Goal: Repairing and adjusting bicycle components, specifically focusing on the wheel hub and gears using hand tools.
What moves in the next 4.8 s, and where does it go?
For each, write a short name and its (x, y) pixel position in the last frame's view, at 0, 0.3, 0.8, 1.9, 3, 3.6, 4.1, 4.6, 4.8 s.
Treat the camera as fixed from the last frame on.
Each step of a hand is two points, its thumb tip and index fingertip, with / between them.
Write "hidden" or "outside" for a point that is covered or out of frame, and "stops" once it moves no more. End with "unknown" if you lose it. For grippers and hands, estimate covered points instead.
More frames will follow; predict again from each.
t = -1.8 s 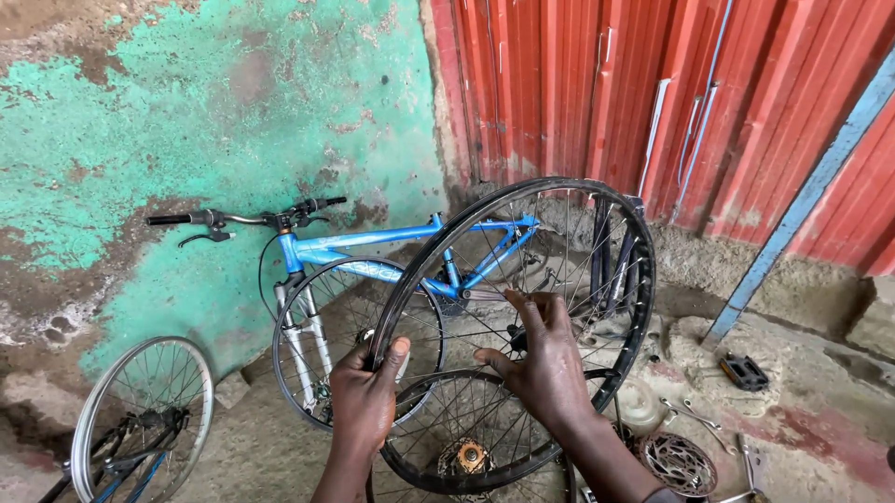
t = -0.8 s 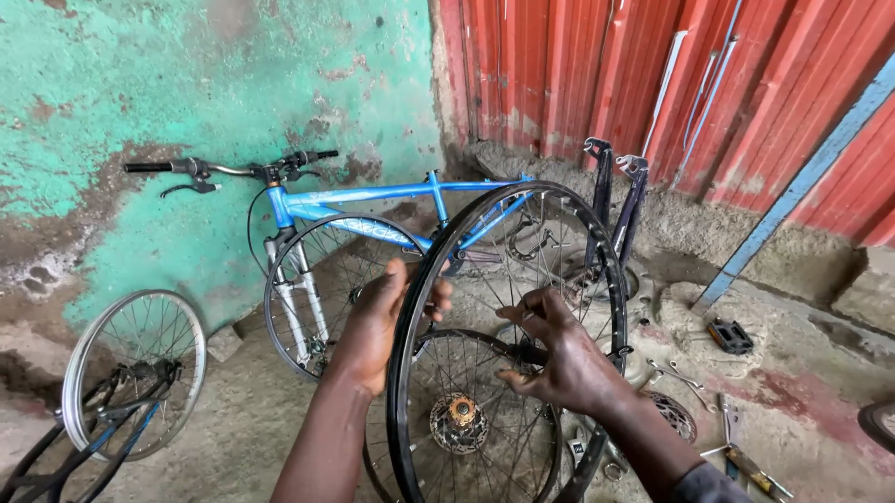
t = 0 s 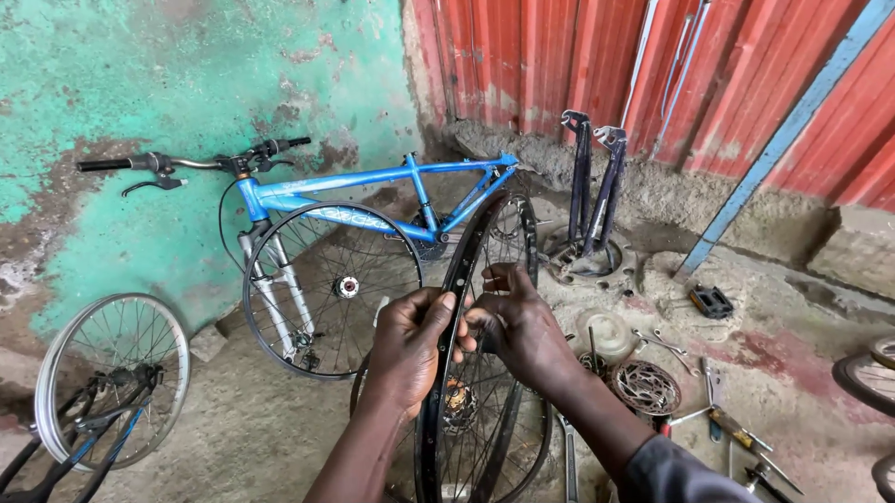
black spoked bicycle wheel with black hub: (478, 356) (491, 356) (518, 369) (492, 378) (506, 381) (519, 395) (544, 437) (534, 434) (527, 429)
left hand: (452, 297)/(468, 303) (444, 298)/(458, 300) (418, 294)/(437, 290) (434, 303)/(451, 306) (432, 308)/(449, 308) (442, 318)/(457, 318) (496, 354)/(505, 362) (478, 346)/(489, 358) (469, 343)/(477, 356)
right hand: (468, 315)/(478, 332) (471, 307)/(488, 332) (466, 316)/(488, 337) (474, 309)/(471, 344) (462, 326)/(464, 361) (475, 334)/(475, 364) (514, 368)/(509, 390) (496, 369)/(498, 390) (497, 376)/(493, 400)

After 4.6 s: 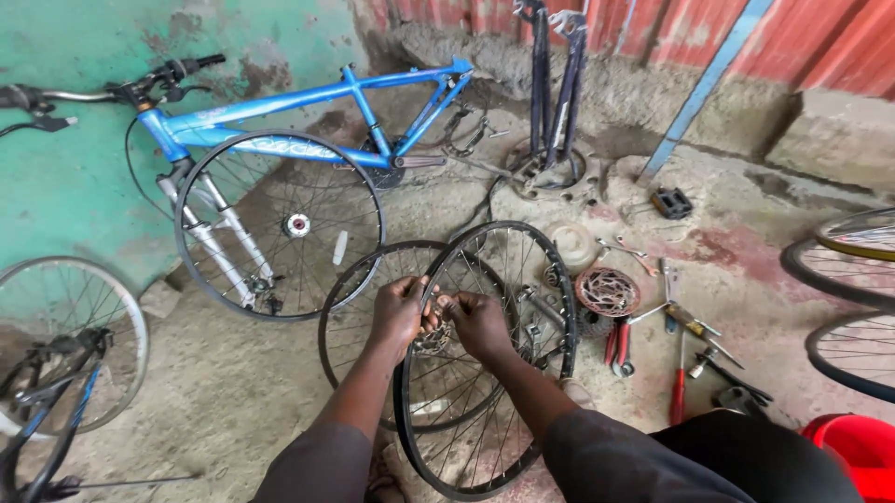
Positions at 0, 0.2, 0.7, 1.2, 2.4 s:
left hand: (422, 279)/(436, 290) (412, 278)/(423, 290) (410, 281)/(426, 301) (413, 285)/(420, 300) (434, 274)/(462, 296)
right hand: (442, 302)/(446, 323) (444, 309)/(442, 333) (440, 315)/(433, 329) (424, 309)/(423, 309) (457, 284)/(466, 286)

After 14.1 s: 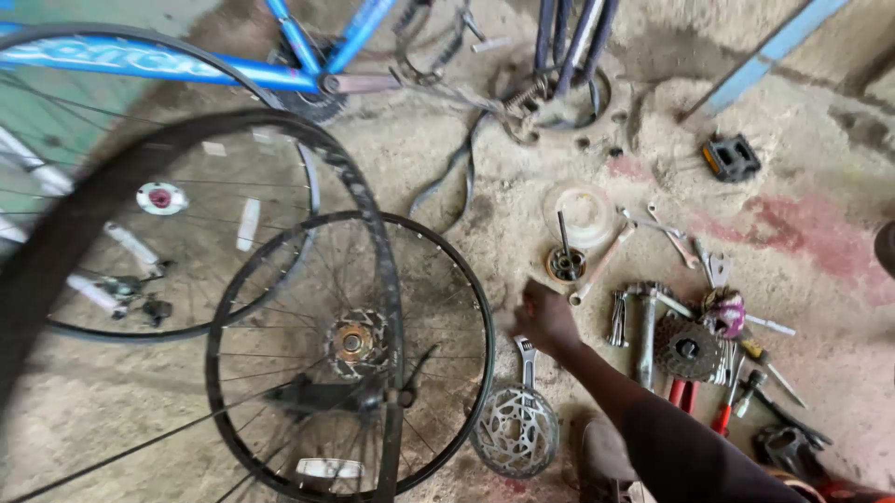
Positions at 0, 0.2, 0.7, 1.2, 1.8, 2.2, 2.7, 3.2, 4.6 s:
black spoked bicycle wheel with black hub: (238, 363) (300, 427) outside outside outside outside outside outside outside
left hand: (283, 449)/(296, 436) outside outside (515, 475)/(562, 484) outside/(626, 489) (621, 476)/(627, 470) (613, 477)/(617, 478) (627, 461)/(631, 463) (627, 479)/(667, 498)
right hand: (520, 314)/(528, 311) (564, 318)/(565, 324) (532, 485)/(524, 468) outside/(646, 486) outside outside/(638, 500) outside/(623, 495) outside/(636, 491) outside

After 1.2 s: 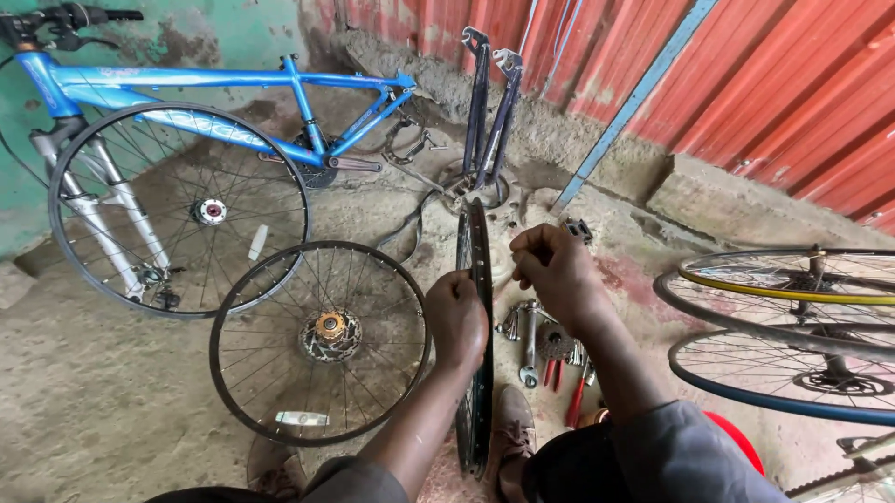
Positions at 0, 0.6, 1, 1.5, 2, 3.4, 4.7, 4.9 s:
black spoked bicycle wheel with black hub: (475, 338) (483, 338) (481, 338) (472, 337) (473, 335) (477, 334) (417, 254) (415, 252)
left hand: (461, 285)/(482, 287) (490, 302)/(508, 284) (508, 293)/(509, 286) (504, 287)/(505, 283) (510, 287)/(511, 285) (509, 288)/(525, 290) (451, 199)/(462, 199) (443, 200)/(458, 203)
right hand: (517, 258)/(512, 253) (510, 285)/(512, 279) (512, 289)/(512, 281) (511, 287)/(506, 279) (513, 284)/(511, 278) (516, 283)/(515, 277) (449, 191)/(444, 185) (451, 193)/(446, 187)

